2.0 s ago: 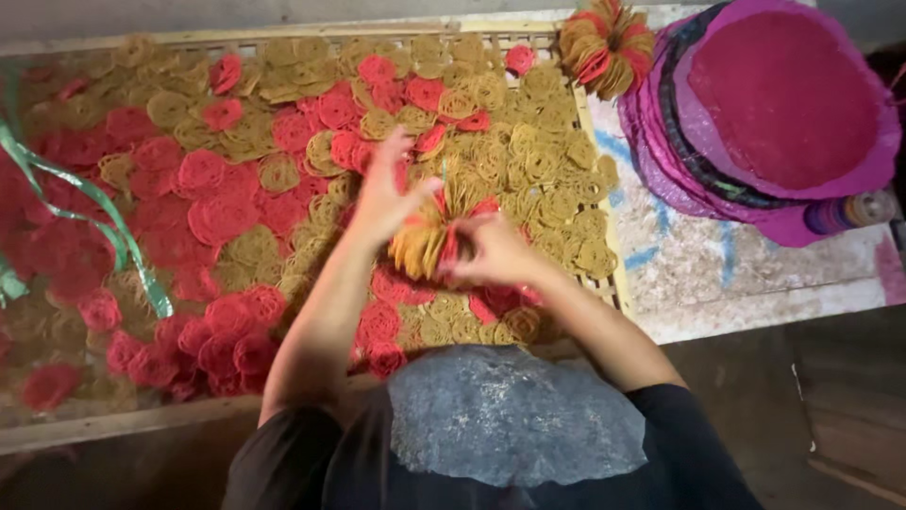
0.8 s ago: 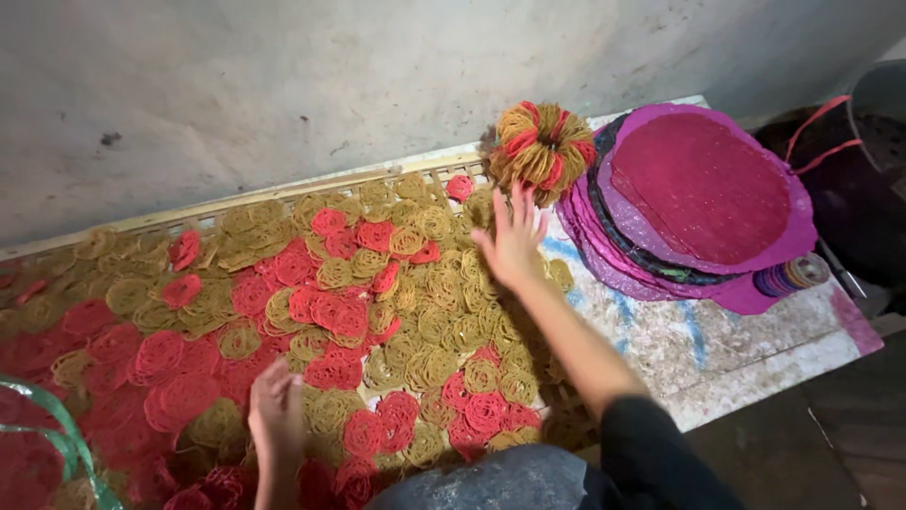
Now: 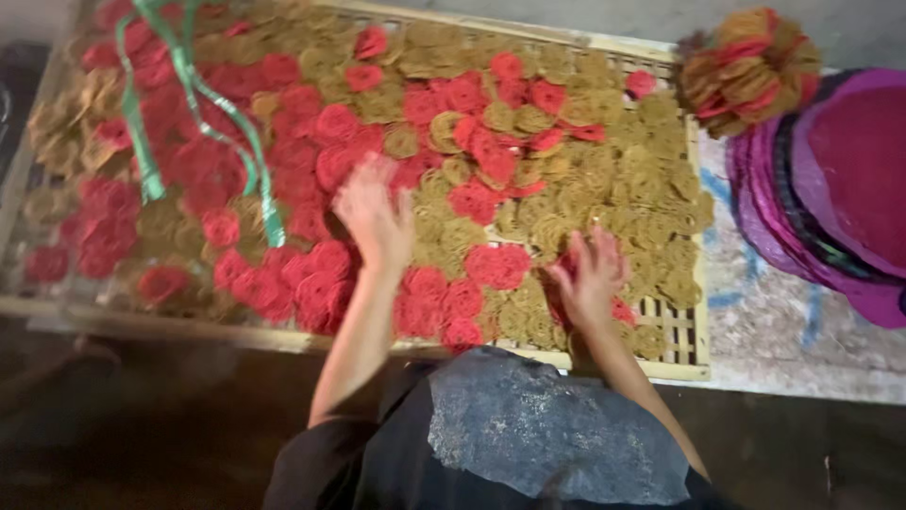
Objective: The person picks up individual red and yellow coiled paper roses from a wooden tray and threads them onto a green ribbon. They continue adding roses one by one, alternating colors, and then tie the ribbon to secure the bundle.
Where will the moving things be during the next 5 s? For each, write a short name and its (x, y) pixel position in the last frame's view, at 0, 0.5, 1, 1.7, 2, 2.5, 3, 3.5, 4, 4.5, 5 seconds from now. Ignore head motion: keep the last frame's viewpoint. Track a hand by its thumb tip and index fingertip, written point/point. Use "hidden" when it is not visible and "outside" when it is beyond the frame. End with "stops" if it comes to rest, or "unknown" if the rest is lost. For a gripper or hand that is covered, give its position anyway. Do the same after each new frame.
green ribbon: (252, 159) (260, 109) (457, 208) (467, 228) (470, 231) (539, 222) (557, 222) (578, 221) (592, 260) (680, 264) (588, 298)
thin green ribbon strip: hidden hidden hidden hidden hidden (272, 178) (92, 118) (338, 107) stops
left hand: (404, 192)/(386, 165) (293, 153)/(288, 159) (452, 260)/(459, 270) (459, 266)/(454, 268) (462, 267)/(456, 270) (133, 189)/(136, 178) (184, 97)/(166, 82) (524, 258)/(519, 244) (403, 262)/(406, 268) (544, 251)/(548, 219) (670, 313)/(669, 294)
right hand: (553, 269)/(576, 234) (589, 272)/(594, 258) (470, 252)/(458, 249) (473, 265)/(473, 260) (470, 266)/(475, 264) (663, 239)/(668, 233) unknown

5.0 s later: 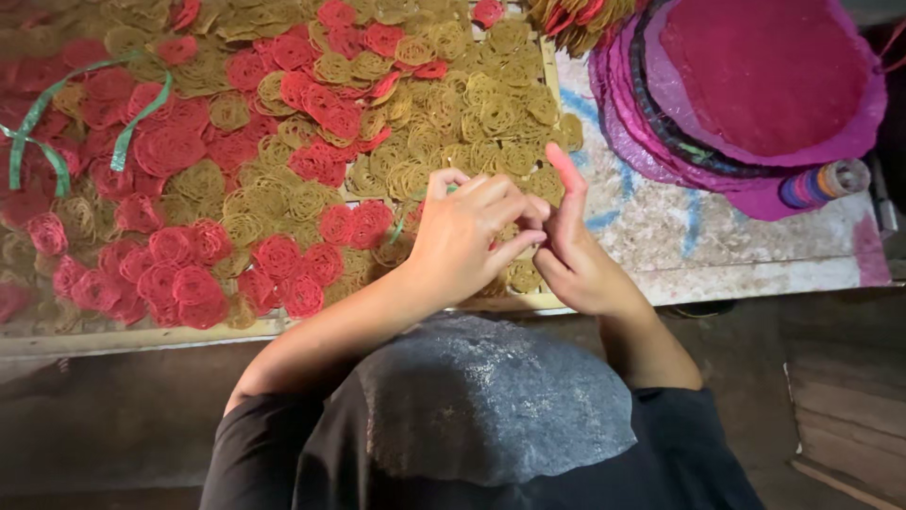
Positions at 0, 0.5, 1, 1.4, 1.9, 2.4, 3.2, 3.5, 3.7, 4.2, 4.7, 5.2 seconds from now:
green ribbon: (401, 229) (496, 228) (493, 200) (496, 221) (546, 198) (740, 314) (579, 266) (572, 246) (570, 251) (564, 265) (546, 263) (547, 266)
yellow coiled rose: hidden hidden hidden hidden hidden hidden hidden hidden hidden (359, 159) (408, 207) (424, 218)
left hand: (543, 237)/(537, 219) (492, 186)/(490, 195) (480, 210)/(483, 168) (479, 200)/(476, 187) (452, 190)/(455, 189) (540, 361)/(580, 347) (414, 230)/(433, 208) (385, 199)/(389, 181) (393, 184)/(378, 150) (344, 161)/(340, 149) (393, 202)/(402, 184) (410, 217)/(425, 191)
right hand: (546, 247)/(555, 148) (499, 194)/(503, 183) (505, 182)/(509, 183) (491, 193)/(493, 196) (665, 170)/(656, 176) (775, 275)/(776, 281) (466, 184)/(469, 184) (482, 195)/(482, 194) (487, 222)/(485, 222) (473, 234)/(470, 232) (437, 229)/(436, 218) (441, 224)/(443, 217)

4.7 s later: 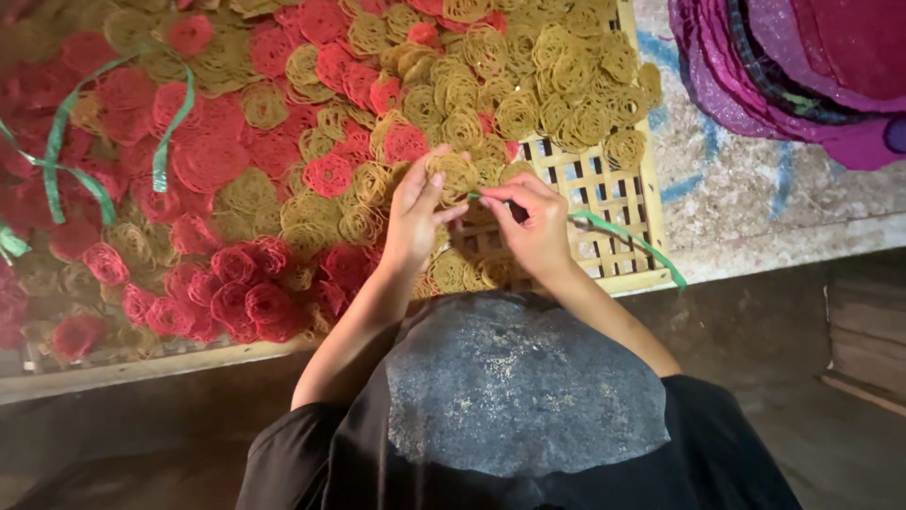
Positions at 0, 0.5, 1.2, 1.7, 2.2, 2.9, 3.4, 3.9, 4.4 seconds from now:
green ribbon: (612, 228) (613, 232) (613, 237) (626, 238) (633, 237) (565, 255) (550, 241) (549, 238) (548, 185)
yellow coiled rose: (452, 177) (471, 189) (483, 193) (519, 231) (545, 238) (547, 232) (542, 224) (535, 215) hidden
left hand: (435, 174)/(442, 152) (456, 189)/(468, 158) (467, 210)/(482, 170) (507, 229)/(514, 214) (522, 237)/(527, 232) (537, 204)/(541, 196) (541, 171)/(547, 159) (512, 123)/(502, 97) (503, 160)/(504, 150)
right hand: (487, 201)/(486, 188) (491, 195)/(493, 187) (497, 191)/(493, 158) (532, 224)/(530, 212) (562, 235)/(564, 231) (761, 207)/(730, 203) (551, 187)/(548, 183) (538, 168)/(538, 168) (530, 174)/(532, 174)

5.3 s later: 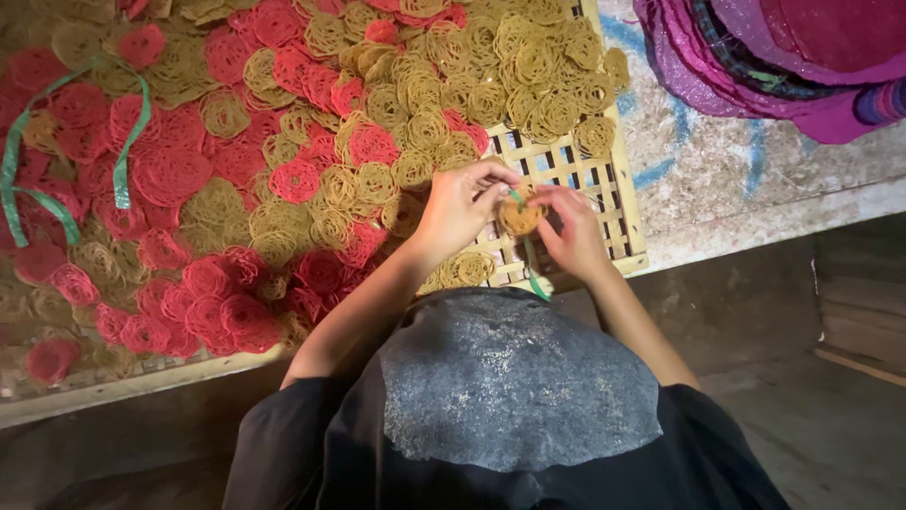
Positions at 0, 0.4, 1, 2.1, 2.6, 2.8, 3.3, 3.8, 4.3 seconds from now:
green ribbon: (531, 258) (530, 255) (526, 265) (527, 261) (526, 260) (528, 261) (526, 258) (536, 276) (538, 285)
yellow coiled rose: hidden hidden (470, 190) (516, 210) (511, 231) (509, 230) (515, 216) hidden hidden
left hand: (505, 188)/(515, 181) (504, 185)/(520, 173) (451, 191)/(458, 183) (499, 192)/(507, 180) (517, 203)/(521, 196) (504, 201)/(510, 193) (477, 181)/(492, 158) (471, 185)/(479, 180) (485, 202)/(492, 189)
right hand: (538, 217)/(533, 203) (533, 181)/(530, 184) (501, 206)/(503, 200) (537, 213)/(533, 205) (526, 207)/(529, 199) (520, 210)/(522, 204) (533, 194)/(534, 194) (507, 203)/(509, 203) (505, 203)/(508, 201)

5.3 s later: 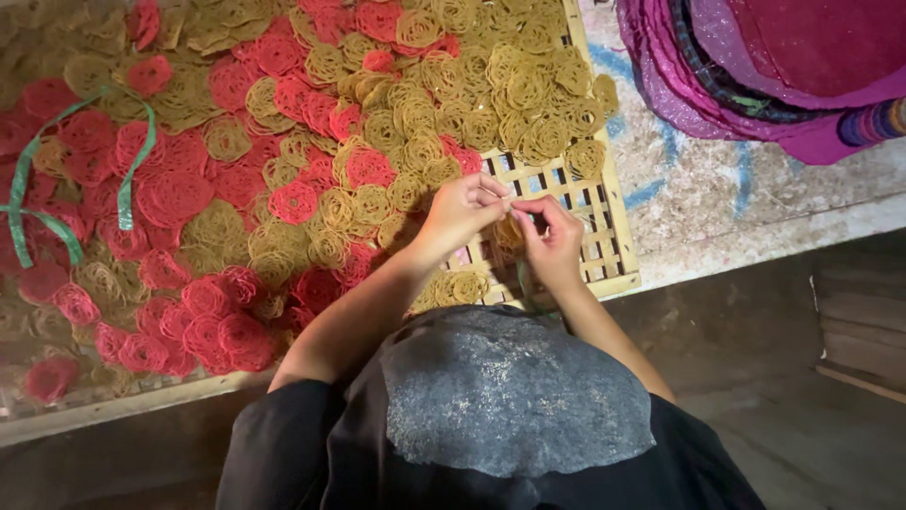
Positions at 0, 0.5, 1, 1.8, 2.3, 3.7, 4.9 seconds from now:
yellow coiled rose: hidden hidden (481, 197) (505, 225) (513, 242) hidden hidden
yellow coiled rose: hidden hidden hidden hidden hidden (491, 190) (520, 237)
left hand: (505, 206)/(505, 197) (473, 144)/(469, 127) (468, 198)/(472, 187) (491, 204)/(495, 197) (522, 208)/(524, 203) (490, 195)/(485, 174) (529, 208)/(536, 201)
right hand: (518, 212)/(518, 208) (514, 199)/(515, 198) (496, 205)/(500, 206) (513, 215)/(511, 202) (527, 216)/(537, 194) (499, 201)/(504, 200) (538, 225)/(537, 210)

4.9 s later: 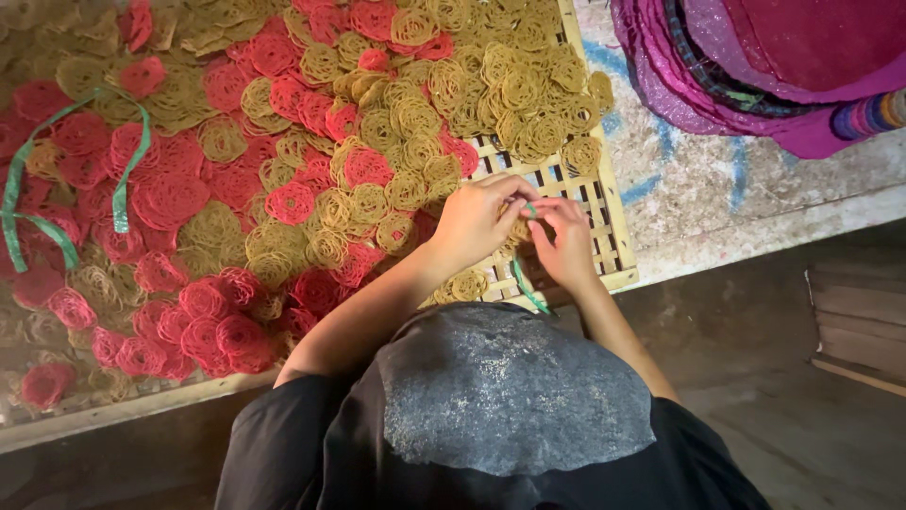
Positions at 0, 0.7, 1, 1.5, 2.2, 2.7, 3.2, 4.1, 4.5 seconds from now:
yellow coiled rose: hidden hidden (426, 159) (457, 179) (485, 208) (517, 230) (498, 236) hidden hidden
red coiled rose: hidden hidden hidden hidden hidden hidden hidden (448, 184) (477, 192)
left hand: (524, 202)/(531, 195) (466, 169)/(462, 163) (428, 161)/(410, 147) (448, 174)/(456, 166) (470, 193)/(480, 184) (521, 191)/(530, 178) (447, 172)/(450, 163) (429, 186)/(430, 171) (463, 204)/(469, 187)
right hand: (533, 220)/(532, 205) (516, 196)/(517, 194) (504, 197)/(505, 195) (476, 198)/(480, 194) (489, 202)/(490, 184) (541, 213)/(549, 189) (500, 200)/(501, 203) (481, 202)/(485, 202) (478, 204)/(486, 204)

